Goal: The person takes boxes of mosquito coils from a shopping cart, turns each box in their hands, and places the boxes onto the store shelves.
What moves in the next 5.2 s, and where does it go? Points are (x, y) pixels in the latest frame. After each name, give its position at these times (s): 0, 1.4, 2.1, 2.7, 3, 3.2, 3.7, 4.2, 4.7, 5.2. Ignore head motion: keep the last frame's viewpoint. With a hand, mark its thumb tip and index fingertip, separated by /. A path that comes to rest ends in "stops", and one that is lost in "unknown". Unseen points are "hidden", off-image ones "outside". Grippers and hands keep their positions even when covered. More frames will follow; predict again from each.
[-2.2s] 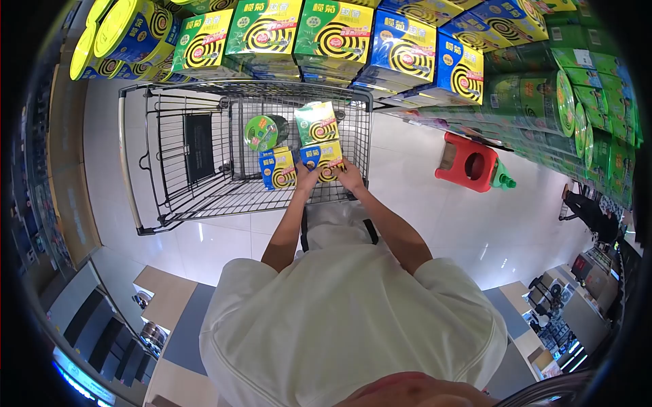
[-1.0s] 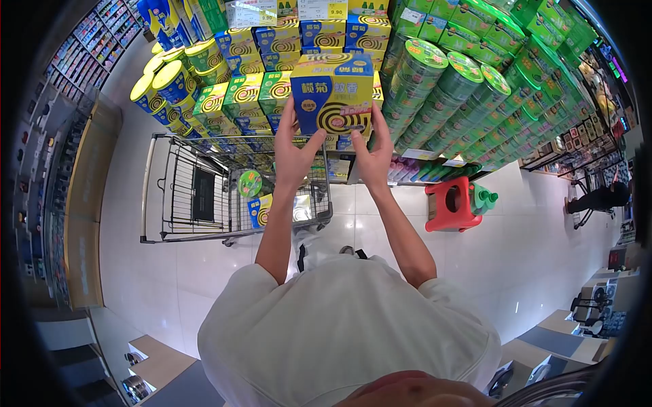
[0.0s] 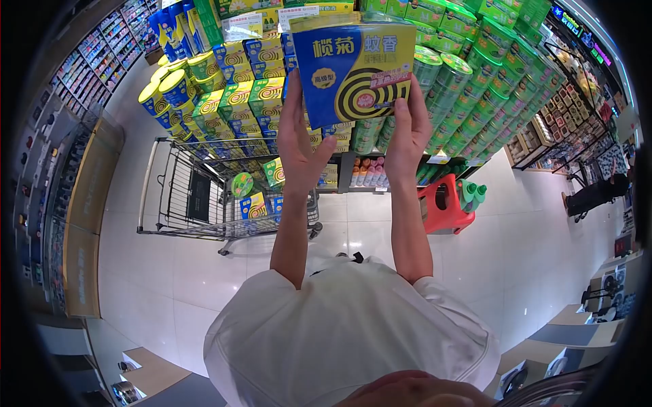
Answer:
blue and yellow mosquito coil box: (354, 69) (336, 55) (361, 63) (356, 75) (354, 79) (354, 79) (357, 81) (362, 90) (358, 102) (355, 101)
left hand: (335, 134)/(296, 79) (318, 109)/(284, 65) (340, 108)/(313, 76) (333, 104)/(310, 79) (333, 105)/(310, 79) (333, 106)/(311, 80) (335, 108)/(310, 82) (328, 105)/(315, 78) (319, 102)/(314, 83) (321, 104)/(311, 82)
right hand: (400, 100)/(409, 74) (365, 105)/(392, 59) (384, 104)/(412, 70) (383, 100)/(400, 75) (382, 100)/(399, 77) (383, 101)/(399, 78) (387, 104)/(402, 80) (398, 100)/(403, 82) (393, 99)/(397, 84) (388, 98)/(393, 83)

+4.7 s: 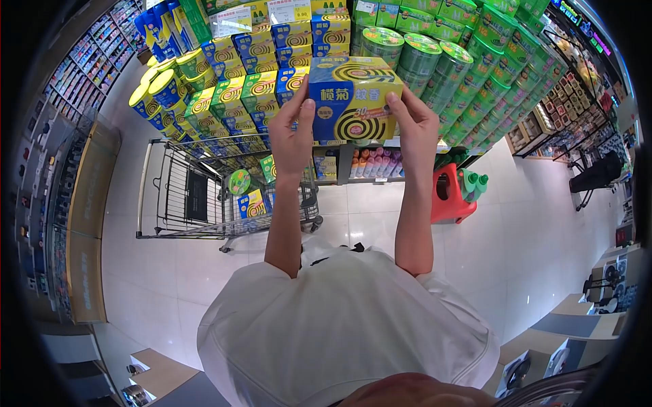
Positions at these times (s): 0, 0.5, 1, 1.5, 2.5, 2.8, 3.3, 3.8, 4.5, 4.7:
blue and yellow mosquito coil box: (354, 99) (349, 98) (353, 93) (353, 76) (355, 70) (366, 71) (376, 84) (381, 107) (401, 141) (411, 163)
left hand: (311, 101)/(304, 80) (313, 103)/(301, 79) (321, 110)/(309, 82) (320, 116)/(303, 81) (317, 117)/(299, 82) (332, 121)/(312, 83) (394, 155)/(369, 100) (429, 186)/(430, 137) (426, 216)/(440, 209) (405, 185)/(405, 153)
right hand: (392, 95)/(396, 77) (386, 94)/(391, 77) (401, 90)/(393, 83) (401, 109)/(401, 82) (398, 110)/(409, 78) (419, 108)/(417, 78) (447, 100)/(426, 80) (448, 109)/(415, 96) (436, 117)/(408, 106) (424, 122)/(397, 112)

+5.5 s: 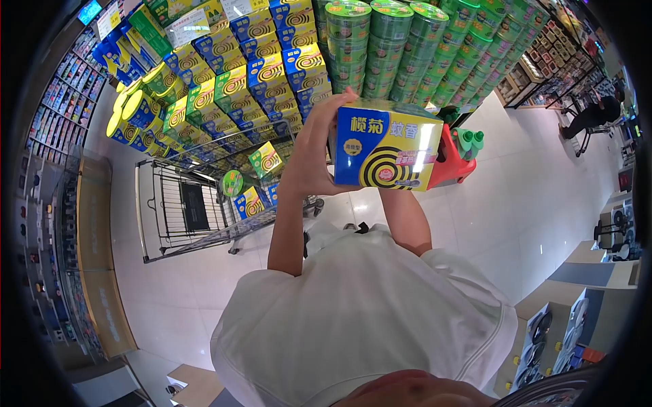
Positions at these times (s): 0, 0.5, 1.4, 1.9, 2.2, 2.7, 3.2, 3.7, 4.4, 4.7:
blue and yellow mosquito coil box: (385, 146) (360, 125) (341, 118) (339, 112) (342, 112) (339, 121) (355, 135) (353, 133) (320, 96) (324, 94)
left hand: (370, 180)/(349, 96) (350, 163)/(319, 113) (343, 156)/(300, 104) (345, 159)/(288, 96) (350, 157)/(292, 93) (288, 161)/(261, 102) (296, 157)/(294, 98) (328, 164)/(288, 101) (350, 140)/(265, 120) (342, 134)/(281, 124)
right hand: (391, 106)/(364, 100) (402, 96)/(378, 92) (395, 87)/(365, 89) (394, 90)/(369, 79) (402, 86)/(372, 77) (403, 80)/(367, 84) (387, 82)/(351, 92) (378, 74)/(355, 84) (346, 108)/(368, 70) (350, 109)/(359, 70)

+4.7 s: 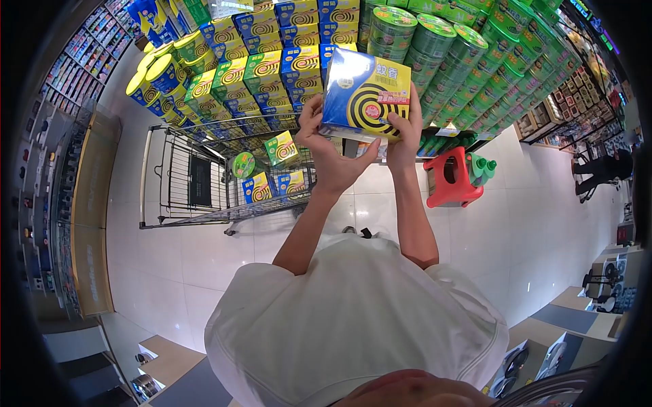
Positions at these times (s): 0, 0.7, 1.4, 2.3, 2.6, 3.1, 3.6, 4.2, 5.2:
blue and yellow mosquito coil box: (366, 96) (303, 75) (291, 42) (291, 38) (286, 45) stops
blue and yellow mosquito coil box: (256, 188) (256, 188) (256, 188) (256, 188) (256, 188) (262, 196) (261, 197) (262, 190) (287, 98)
left hand: (377, 139)/(323, 115) (315, 101)/(277, 84) (294, 59)/(273, 49) (292, 54)/(274, 45) (251, 99)/(246, 95) (250, 194)/(247, 197) (243, 187)/(252, 194) (243, 183)/(254, 191) (256, 105)/(259, 98)
right hand: (390, 116)/(403, 80) (325, 78)/(334, 62) (303, 46)/(316, 37) (314, 47)/(320, 50) (309, 73)/(314, 72) (277, 180)/(278, 183) (261, 186)/(277, 184) (259, 181)/(267, 175) (305, 90)/(309, 84)

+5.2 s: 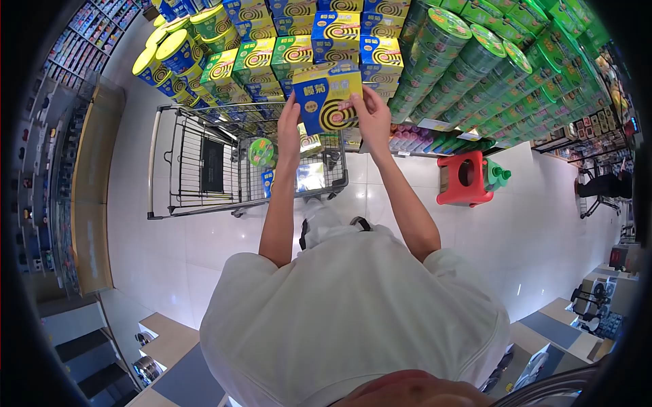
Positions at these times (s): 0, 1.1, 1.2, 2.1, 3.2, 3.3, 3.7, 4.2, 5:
blue and yellow mosquito coil box: (329, 99) (482, 133) (486, 143) (503, 183) (466, 155) (477, 161) (510, 159) (508, 164) (495, 178)
left hand: (295, 105)/(295, 94) (381, 117)/(373, 67) (385, 122)/(381, 72) (393, 150)/(399, 93) (372, 150)/(368, 101) (377, 160)/(371, 102) (409, 158)/(406, 107) (411, 142)/(416, 108) (413, 152)/(414, 104)
right hand: (354, 96)/(356, 87) (510, 149)/(501, 103) (518, 162)/(508, 108) (521, 192)/(517, 121) (490, 183)/(491, 121) (494, 183)/(493, 122) (522, 177)/(506, 128) (538, 195)/(517, 129) (511, 170)/(503, 129)

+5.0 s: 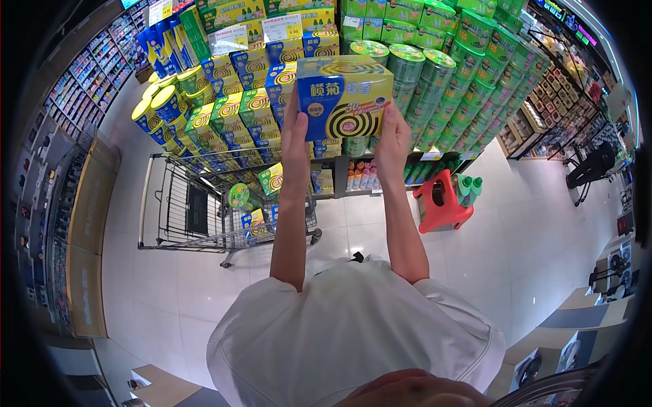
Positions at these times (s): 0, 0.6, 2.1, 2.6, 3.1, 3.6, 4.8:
blue and yellow mosquito coil box: (343, 98) (355, 101) (353, 128) (337, 123) (338, 106) (317, 99) (325, 106)
left hand: (296, 111)/(300, 89) (328, 119)/(309, 89) (387, 182)/(372, 159) (374, 175)/(351, 149) (311, 145)/(295, 109) (277, 119)/(279, 98) (276, 119)/(294, 103)
right hand: (390, 108)/(380, 88) (402, 106)/(380, 99) (397, 119)/(359, 109) (388, 110)/(354, 101) (392, 107)/(373, 99) (369, 121)/(367, 90) (328, 151)/(339, 121)

